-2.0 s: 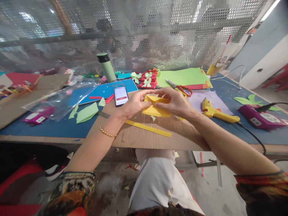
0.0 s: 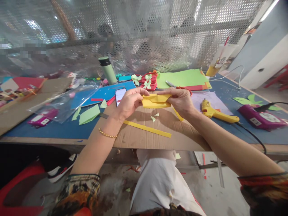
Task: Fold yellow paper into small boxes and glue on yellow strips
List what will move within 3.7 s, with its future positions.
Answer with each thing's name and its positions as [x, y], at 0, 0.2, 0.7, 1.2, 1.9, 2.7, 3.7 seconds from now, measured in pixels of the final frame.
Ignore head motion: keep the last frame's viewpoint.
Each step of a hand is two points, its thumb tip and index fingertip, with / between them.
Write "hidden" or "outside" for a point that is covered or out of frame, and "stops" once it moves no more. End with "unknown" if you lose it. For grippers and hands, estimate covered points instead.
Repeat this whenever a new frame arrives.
yellow folded paper box: [157, 101] [155, 103] [154, 104] [156, 108] [157, 113] stops
left hand: [144, 98]/[148, 95] [151, 93]/[145, 95] [150, 100]/[151, 97] [153, 104]/[154, 101] [152, 106]/[158, 100] [151, 105]/[156, 95] [151, 106]/[157, 95]
right hand: [164, 100]/[156, 96] [162, 98]/[155, 98] [164, 102]/[157, 96] [156, 94]/[162, 103] [154, 106]/[161, 109] [156, 104]/[166, 107] [157, 101]/[166, 107]

